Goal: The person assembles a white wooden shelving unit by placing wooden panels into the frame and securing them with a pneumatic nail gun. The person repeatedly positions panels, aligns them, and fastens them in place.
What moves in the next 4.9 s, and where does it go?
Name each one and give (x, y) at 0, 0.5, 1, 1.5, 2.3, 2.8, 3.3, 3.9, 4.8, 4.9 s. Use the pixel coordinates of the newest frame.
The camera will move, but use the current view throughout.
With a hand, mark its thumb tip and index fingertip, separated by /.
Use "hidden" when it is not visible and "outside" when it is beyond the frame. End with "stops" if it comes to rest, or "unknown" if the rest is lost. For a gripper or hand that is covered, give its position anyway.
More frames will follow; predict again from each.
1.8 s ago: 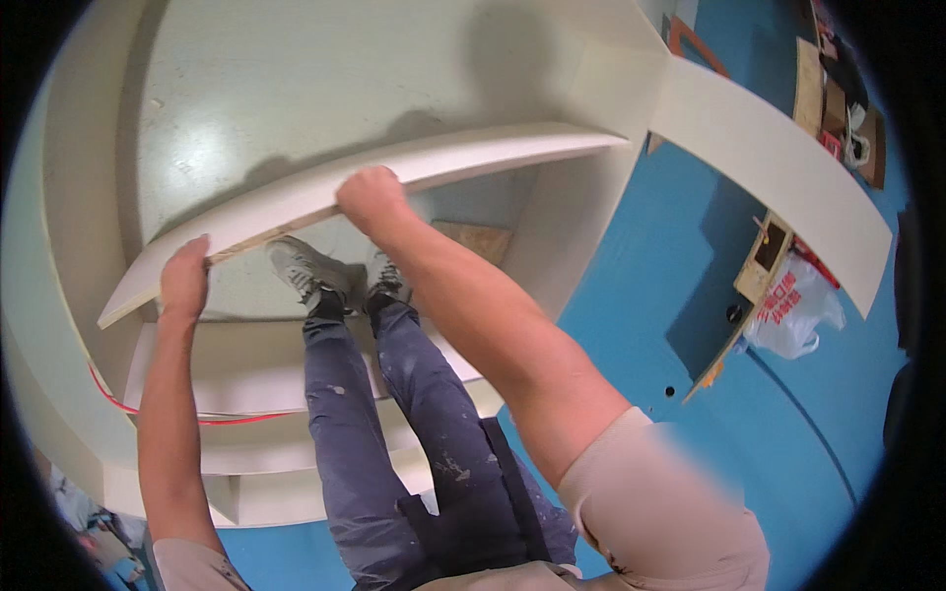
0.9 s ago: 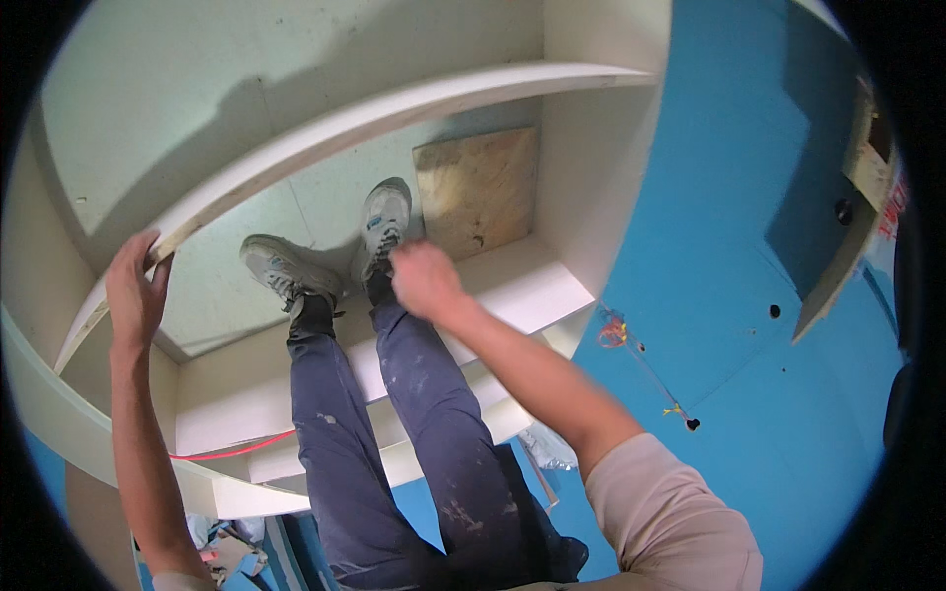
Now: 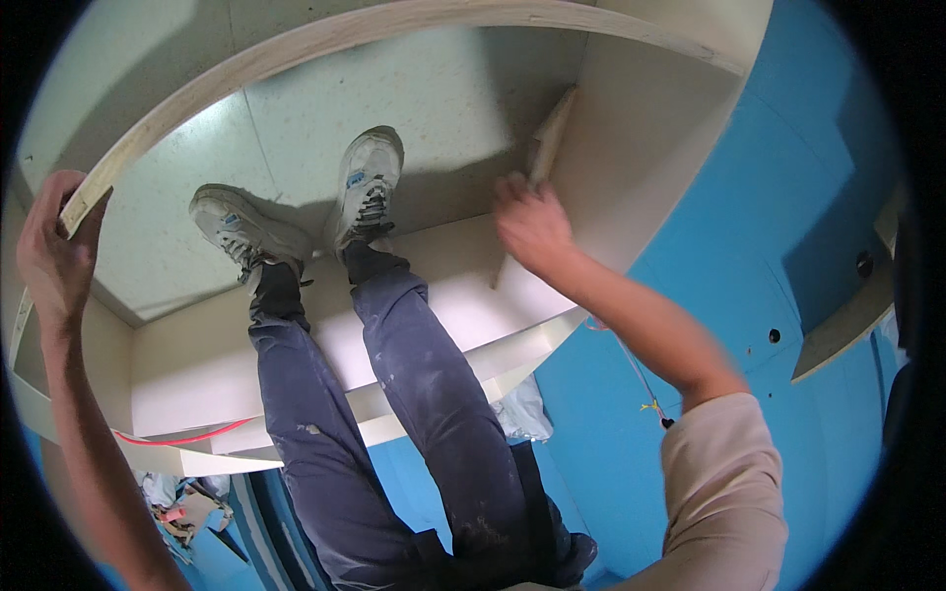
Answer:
long white shelf panel: (318, 38) (318, 14) (312, 17) (421, 102) (241, 87) stops
small plywood spacer board: (541, 163) (602, 192) (602, 195) (601, 202) (635, 258) stops
left hand: (91, 197)/(82, 185) (88, 189)/(81, 175) (186, 126)/(210, 65) (204, 203)/(239, 150) (308, 381)/(287, 328) (317, 542)/(313, 534) (394, 544)/(390, 533) (228, 523)/(227, 513) (268, 513)/(261, 504) (255, 505)/(248, 496)
right hand: (507, 226)/(508, 212) (624, 199)/(628, 182) (619, 162)/(620, 147) (607, 218)/(606, 210) (592, 323)/(591, 302) (639, 411)/(627, 403) (670, 507)/(661, 476) (538, 499)/(533, 498) (453, 478)/(448, 473) (401, 380)/(400, 371)

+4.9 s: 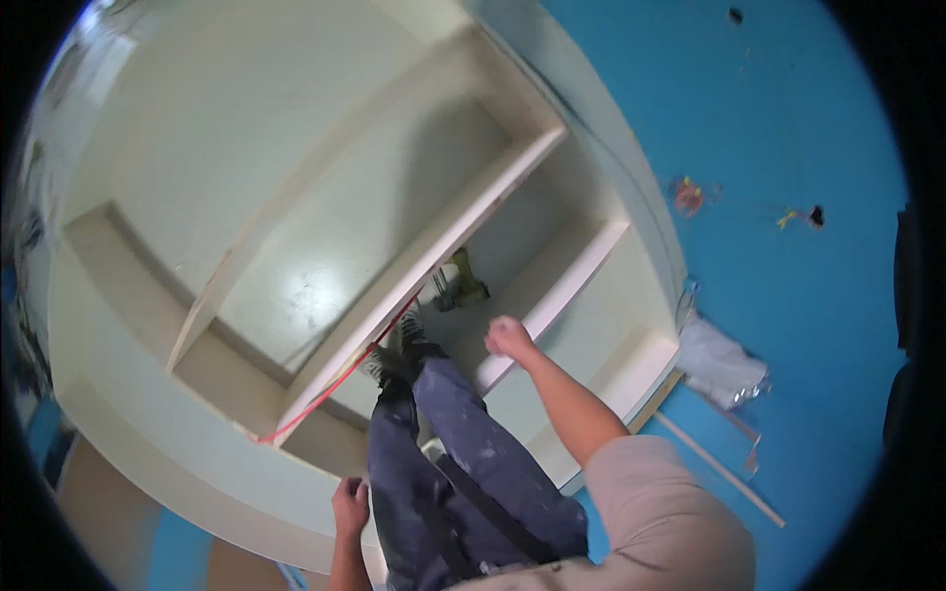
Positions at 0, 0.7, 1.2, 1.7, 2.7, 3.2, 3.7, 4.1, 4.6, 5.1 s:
long white shelf panel: (307, 189) (307, 189) (307, 189) (307, 189) (307, 189) (307, 189) (307, 189) (355, 168) (361, 173) (372, 163)
small plywood spacer board: (510, 92) (510, 92) (510, 92) (510, 92) (510, 92) (510, 92) (514, 52) (536, 91) stops
green pneumatic nail gun: (461, 281) (475, 299) (789, 335) hidden outside (581, 15) (568, 30) (566, 32) stops
red air hose: (325, 392) (411, 410) (578, 509) (675, 422) (719, 185) (547, 108) (531, 98) (532, 80) (546, 97) (545, 94)
left hand: (368, 485)/(363, 480) (396, 463)/(384, 446) (498, 507)/(479, 494) (382, 422)/(368, 437) (614, 242)/(593, 257) (567, 96)/(539, 103) (519, 23)/(489, 35) (466, 58)/(454, 36) (470, 63)/(467, 64) (472, 60)/(471, 62)
right hand: (491, 328)/(492, 325) (486, 287)/(479, 286) (792, 342)/(778, 329) (897, 350)/(897, 345) outside (580, 13)/(581, 14) (568, 32)/(571, 35) (573, 28)/(565, 34) stops

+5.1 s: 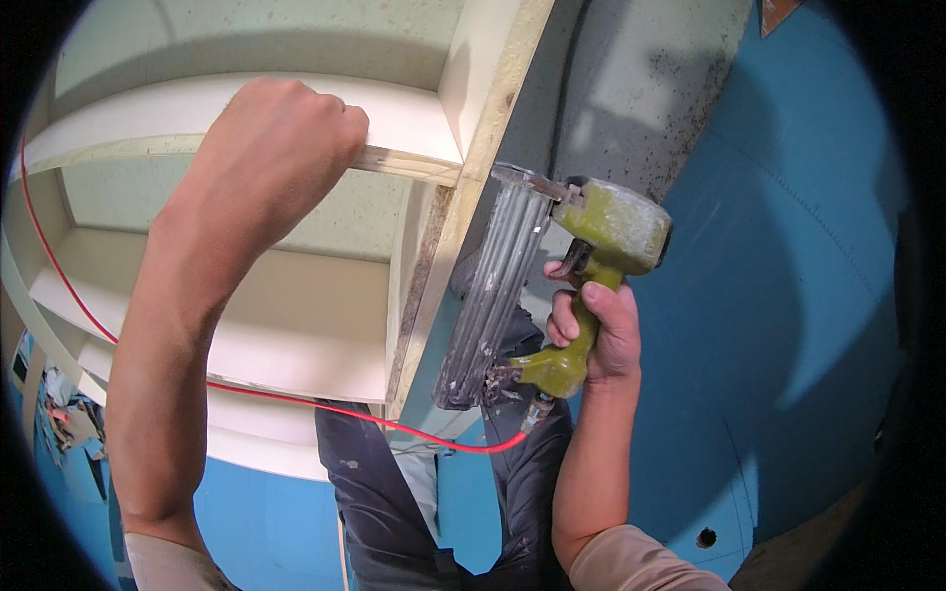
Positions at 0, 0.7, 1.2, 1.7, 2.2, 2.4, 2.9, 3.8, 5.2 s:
long white shelf panel: (200, 112) (190, 108) (200, 118) (70, 137) stops
green pneumatic nail gun: (569, 275) (567, 277) (570, 274) (552, 432) hidden hidden hidden hidden hidden
red air hose: (288, 399) (287, 400) (275, 413) (36, 291) (94, 501) (143, 420) (148, 415) hidden (82, 442)
left hand: (324, 137)/(313, 142) (328, 129)/(317, 135) (317, 142)/(311, 150) outside (197, 521)/(183, 487) (158, 546)/(153, 530) unknown
right hand: (596, 283)/(567, 258) (594, 285)/(564, 259) (594, 277)/(570, 250) (616, 408)/(606, 420) unknown

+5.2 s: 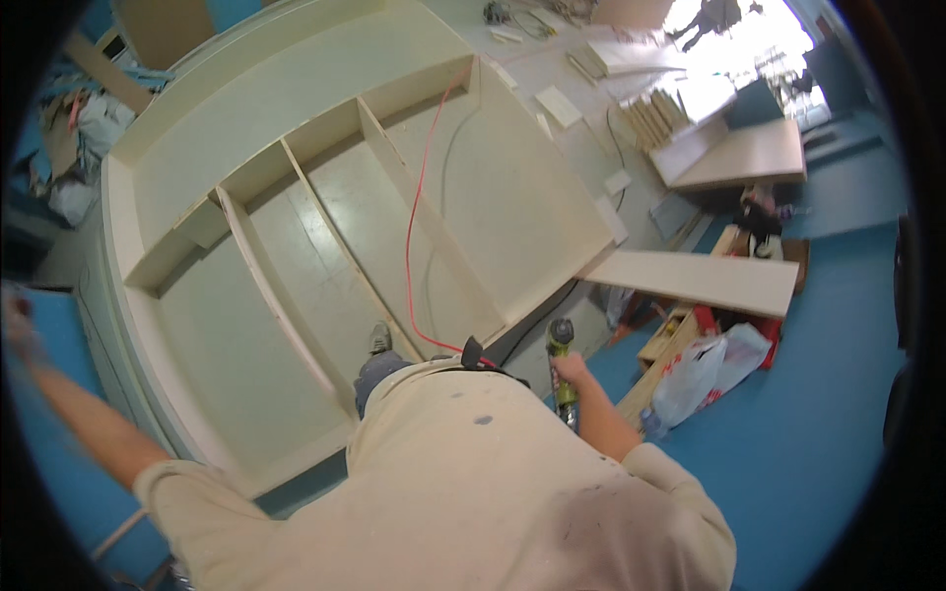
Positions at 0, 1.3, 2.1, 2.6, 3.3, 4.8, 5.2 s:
long white shelf panel: (432, 229) (432, 229) (432, 229) (442, 230) (485, 284) (459, 260) (463, 250)
green pneumatic nail gun: (562, 362) (703, 312) (641, 359) (573, 344) (534, 360) (547, 331) (550, 332)
red air hose: (409, 273) (624, 284) (409, 294) (412, 310) (497, 406) (521, 367) (525, 376)
right hand: (551, 363)/(553, 370) (702, 307)/(698, 303) (643, 359)/(641, 358) (572, 344)/(570, 347) (539, 338)/(536, 339) (549, 332)/(545, 328) (553, 335)/(546, 331)

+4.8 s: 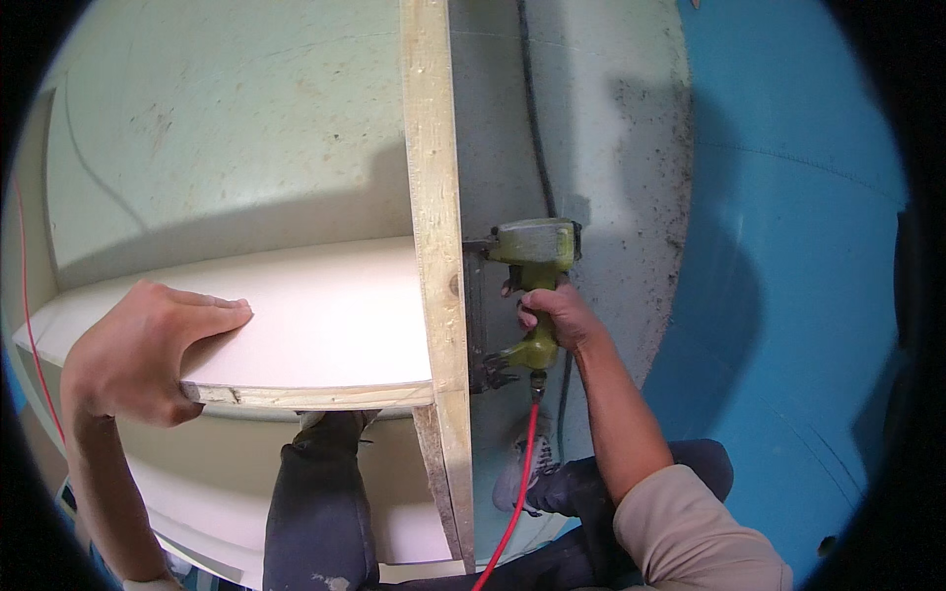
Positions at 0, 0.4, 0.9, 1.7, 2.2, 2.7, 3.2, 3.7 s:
long white shelf panel: (281, 325) (265, 308) (257, 286) (264, 307) (263, 310) (213, 301) (210, 279) (210, 279)
small plywood spacer board: (438, 480) (438, 480) (438, 480) (438, 480) (438, 480) (438, 480) (418, 358) (365, 369)
green pneumatic nail gun: (520, 293) (528, 300) (651, 329) (558, 324) (568, 324) (630, 356) (660, 364) (660, 358)
red air hose: (520, 495) (538, 522) (576, 574) (576, 556) (576, 556) outside outside outside
left hand: (189, 393)/(238, 316) (189, 389)/(231, 320) (189, 382)/(208, 332) (180, 397)/(216, 329) (180, 398)/(221, 327) (192, 359)/(208, 322) (459, 348)/(421, 323) (371, 371)/(348, 360)
right hand: (525, 299)/(511, 284) (539, 317)/(520, 294) (660, 358)/(637, 300) (575, 343)/(545, 314) (583, 344)/(554, 321) (658, 348)/(635, 344) (696, 360)/(665, 355) (683, 346)/(657, 338)

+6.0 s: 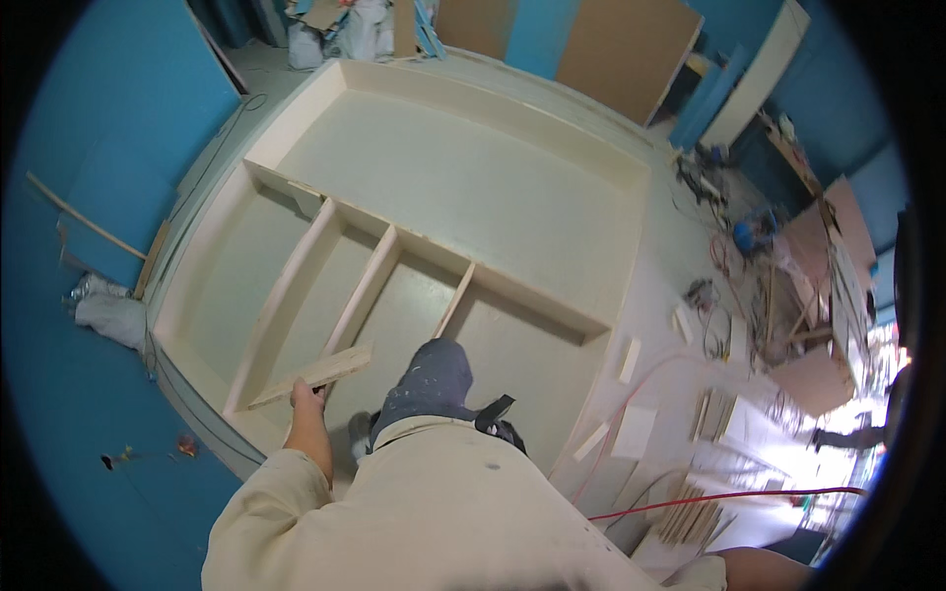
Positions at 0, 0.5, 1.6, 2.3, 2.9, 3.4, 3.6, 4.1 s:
long white shelf panel: (452, 303) (452, 303) (452, 303) (452, 303) (452, 303) (439, 329) (440, 326) (429, 324)
small plywood spacer board: (313, 378) (368, 367) (421, 259) (416, 240) (424, 245) stops
green pneumatic nail gun: hidden hidden (503, 165) (490, 204) (480, 203) (476, 207) (471, 207) (488, 215)
red air hose: hidden hidden (526, 177) (512, 205) (509, 213) (507, 219) (503, 216) (521, 211)
left hand: (295, 373)/(300, 375) (365, 362)/(368, 366) (427, 263)/(432, 276) (433, 236)/(424, 241) (481, 286)/(483, 291) (463, 279)/(465, 283) stops

